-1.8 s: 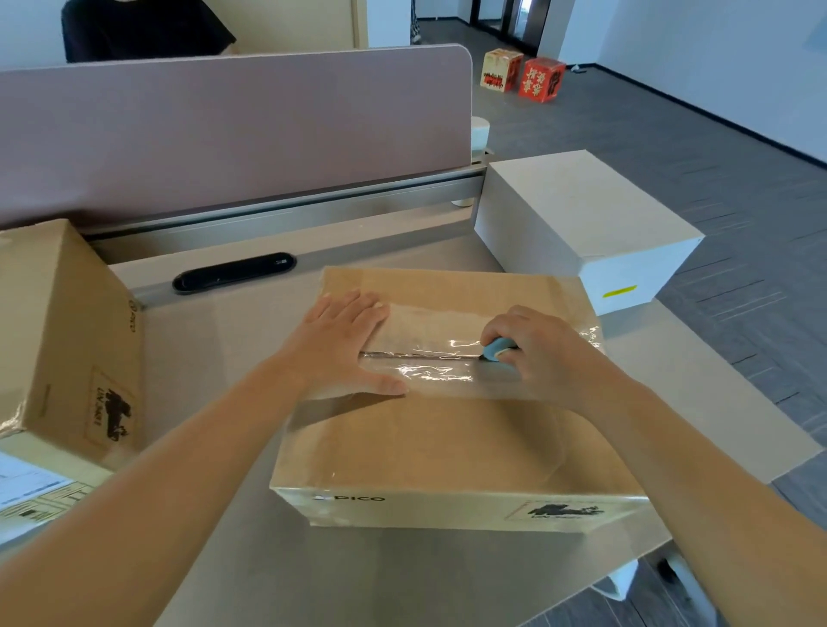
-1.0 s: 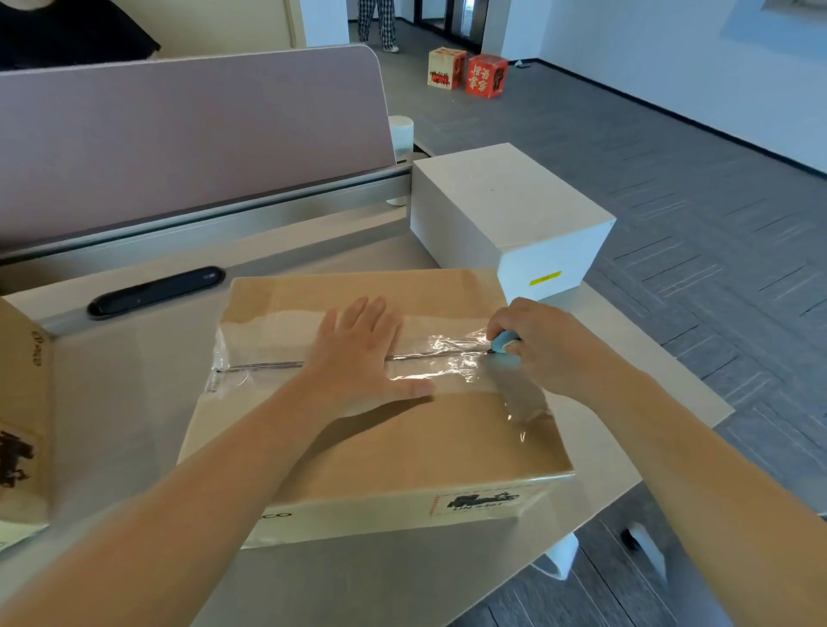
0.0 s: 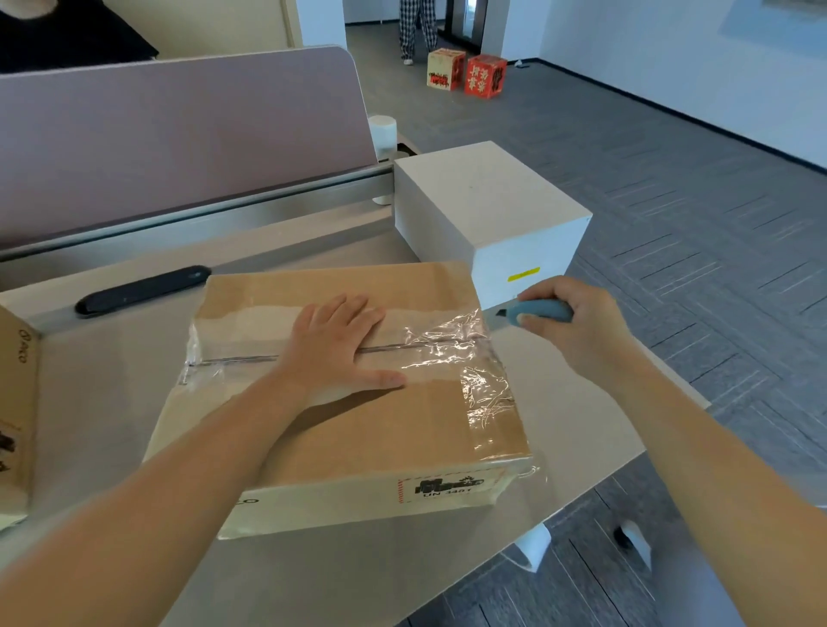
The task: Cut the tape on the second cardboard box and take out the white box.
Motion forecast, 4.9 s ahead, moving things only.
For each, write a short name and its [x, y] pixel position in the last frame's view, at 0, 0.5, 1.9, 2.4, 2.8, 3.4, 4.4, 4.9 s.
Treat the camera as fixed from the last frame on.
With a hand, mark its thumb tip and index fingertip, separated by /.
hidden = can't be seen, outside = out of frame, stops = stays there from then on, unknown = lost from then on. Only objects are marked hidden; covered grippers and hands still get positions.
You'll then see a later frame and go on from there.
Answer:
brown cardboard box: [346, 394] [359, 393] [258, 397] [329, 346] [335, 347] [323, 339] [318, 335] [316, 336]
small blue box cutter: [536, 312] [356, 397] [283, 428] [483, 382] [469, 413] [451, 394] [447, 401] [430, 420]
left hand: [413, 384]/[386, 303] [252, 415]/[297, 318] [261, 459]/[241, 349] [395, 344]/[320, 325] [428, 353]/[411, 293] [415, 387]/[439, 326] [407, 385]/[439, 327] [405, 386]/[440, 329]
right hand: [515, 314]/[517, 299] [356, 380]/[368, 374] [276, 402]/[292, 396] [466, 358]/[479, 342] [469, 384]/[477, 383] [460, 370]/[459, 362] [458, 380]/[448, 368] [436, 395]/[425, 389]

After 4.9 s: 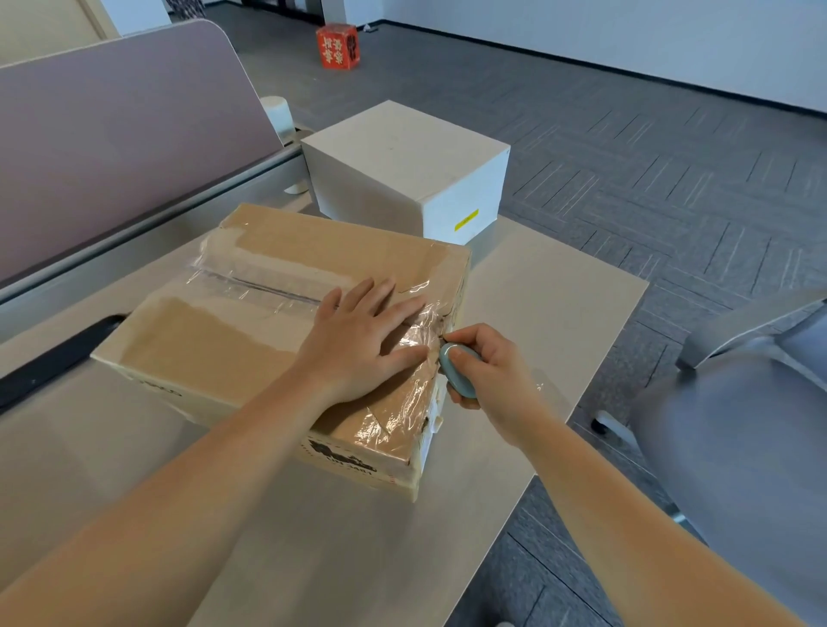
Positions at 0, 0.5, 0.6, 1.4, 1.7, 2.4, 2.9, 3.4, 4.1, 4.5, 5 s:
brown cardboard box: [300, 336] [295, 338] [290, 339] [298, 353] [298, 353] [298, 353] [308, 350] [288, 365] [290, 372] stops
small blue box cutter: [459, 368] [458, 382] [465, 379] [555, 318] [538, 380] stops
left hand: [425, 346]/[426, 286] [429, 357]/[425, 288] [412, 362]/[418, 290] [548, 351]/[506, 291] [516, 430]/[482, 386] [485, 387]/[440, 328] [355, 404]/[262, 356] [283, 406]/[212, 398] [247, 433]/[178, 364] [251, 496]/[244, 384] [232, 472]/[15, 554]
right hand: [448, 347]/[440, 344] [447, 360]/[436, 356] [455, 358]/[443, 354] [536, 310]/[531, 298] [520, 375]/[515, 367] [482, 320]/[451, 284] [391, 342]/[350, 276] [365, 362]/[359, 316] [357, 316]/[323, 276] [386, 309]/[319, 298] [378, 319]/[392, 242]

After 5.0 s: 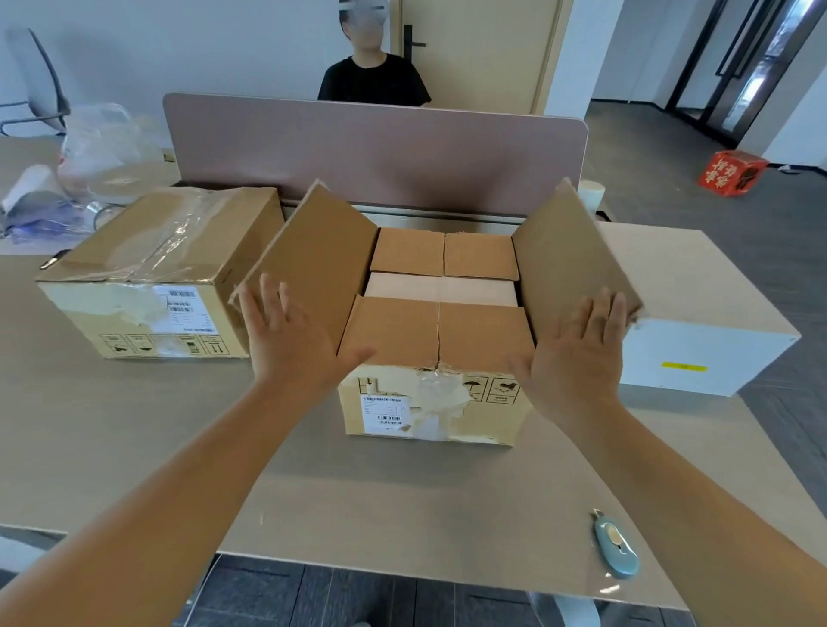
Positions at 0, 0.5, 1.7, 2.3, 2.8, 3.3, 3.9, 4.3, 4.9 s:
brown cardboard box: [437, 330] [421, 324] [387, 326] [394, 348] [403, 345] [406, 337] [418, 325] [414, 336] [379, 320]
left hand: [373, 341]/[296, 296] [376, 333]/[331, 301] [344, 310]/[333, 255] [351, 427]/[342, 401] [379, 292]/[371, 273] [387, 274]/[381, 248] [396, 229]/[381, 194] [395, 243]/[375, 212] [384, 287]/[362, 250]
right hand: [512, 345]/[571, 311] [445, 342]/[505, 317] [429, 299]/[449, 288] [417, 413]/[439, 444] [428, 290]/[440, 284] [425, 275]/[444, 256] [446, 229]/[466, 201] [442, 242]/[466, 221] [417, 291]/[446, 262]

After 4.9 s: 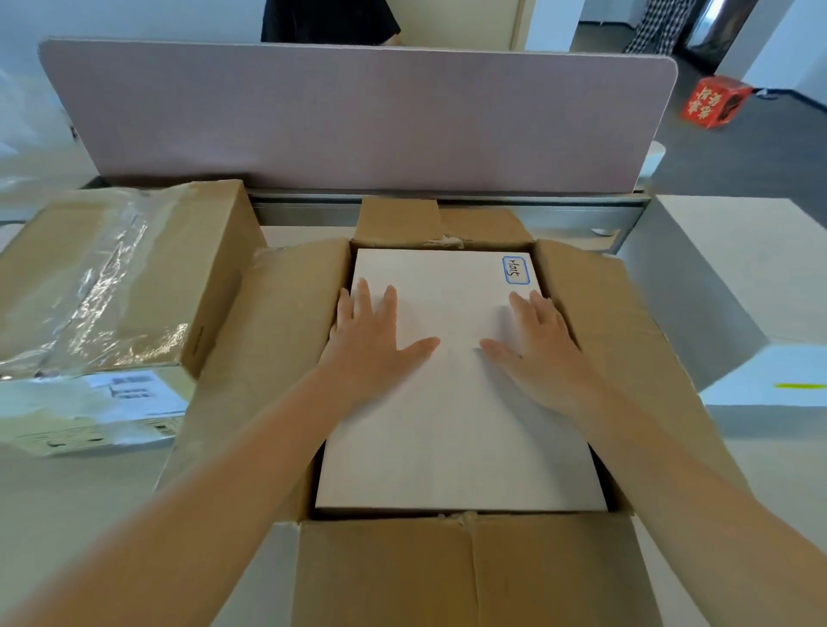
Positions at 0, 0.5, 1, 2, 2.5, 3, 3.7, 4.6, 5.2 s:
white box with blue-bordered sticker: [452, 368] [450, 376] [466, 362] [610, 137] outside outside outside outside outside
left hand: [433, 335]/[388, 278] [421, 346]/[357, 352] [389, 371]/[383, 296] [476, 152]/[456, 54] outside outside outside/[826, 275] outside/[800, 259] outside/[738, 288]
right hand: [480, 337]/[509, 286] [483, 356]/[507, 374] [563, 372]/[533, 307] [785, 197]/[719, 100] outside outside outside outside outside

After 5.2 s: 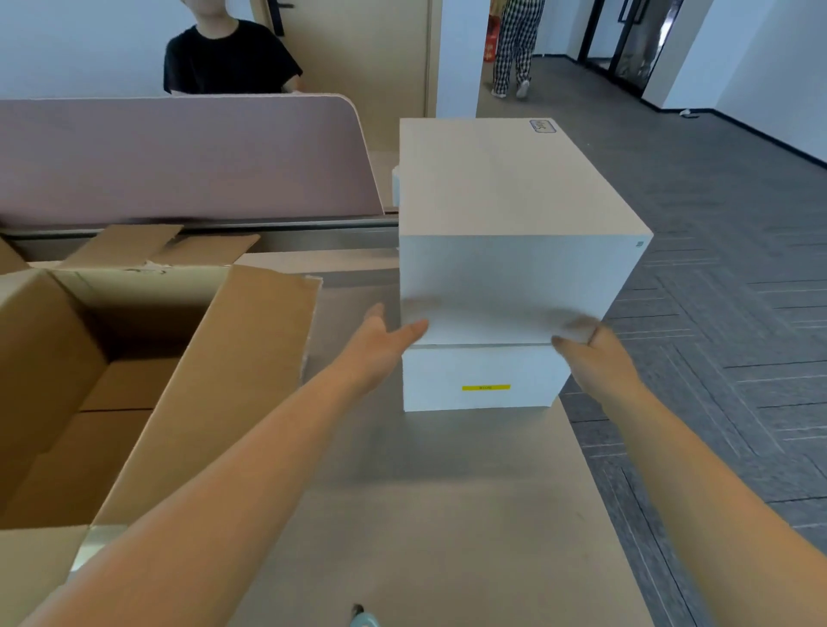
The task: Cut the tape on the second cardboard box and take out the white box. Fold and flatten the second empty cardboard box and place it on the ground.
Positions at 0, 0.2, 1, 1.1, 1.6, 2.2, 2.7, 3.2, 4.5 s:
brown cardboard box: [129, 394] [129, 394] [149, 410] [150, 414] [97, 418] [122, 398] [122, 398] [22, 352] outside
white box with blue-bordered sticker: [504, 233] [465, 238] stops
left hand: [425, 317]/[385, 297] [355, 353]/[333, 305] outside outside outside outside outside outside outside
right hand: [552, 332]/[567, 324] [497, 359]/[525, 338] outside/[19, 509] outside/[7, 521] outside [41, 508]/[65, 520] [13, 482]/[120, 457] outside/[7, 359] outside

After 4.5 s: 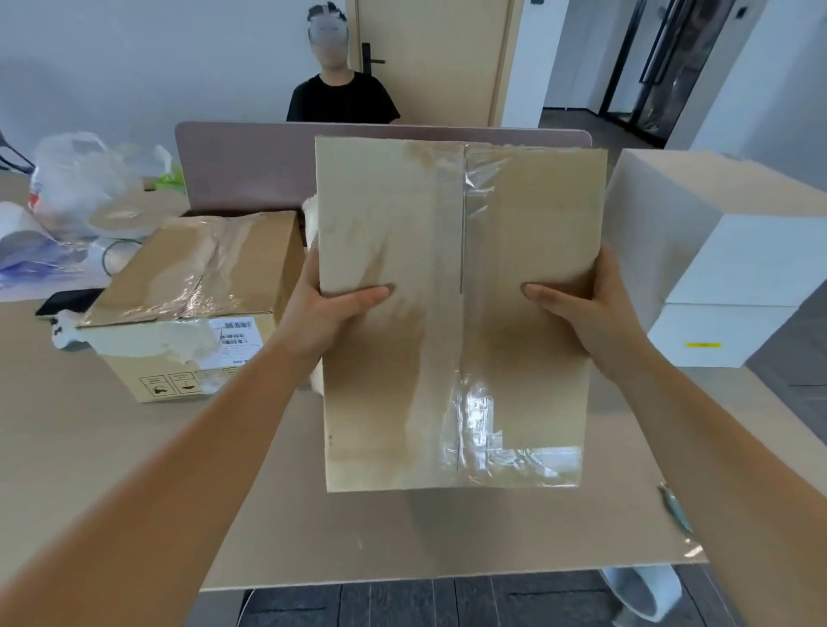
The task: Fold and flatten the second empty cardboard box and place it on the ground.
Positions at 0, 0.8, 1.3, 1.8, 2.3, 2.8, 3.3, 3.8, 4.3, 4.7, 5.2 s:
brown cardboard box: [456, 314] [447, 339] [449, 347] [431, 346] [431, 346] [431, 346] [445, 347] [456, 337] [465, 344] stops
small blue box cutter: [676, 508] [676, 508] [676, 508] [676, 508] [676, 504] [721, 453] [649, 383] [660, 396] [615, 388] [619, 384] [607, 394]
left hand: [396, 305]/[362, 242] [408, 285]/[380, 292] [427, 288]/[407, 251] [635, 423]/[649, 376] [621, 506]/[626, 464] [661, 445]/[671, 398] [564, 378]/[564, 335] [612, 351]/[603, 313] [574, 370]/[601, 337] [590, 372]/[609, 339] [587, 371]/[607, 341]
right hand: [516, 290]/[560, 232] [479, 282]/[498, 268] [498, 295]/[509, 277] [675, 432]/[685, 408] [675, 505]/[673, 492] [687, 461]/[713, 439] [634, 370]/[645, 362] [663, 381]/[668, 376] [615, 374]/[620, 371] [621, 373]/[620, 364] [610, 382]/[606, 371]

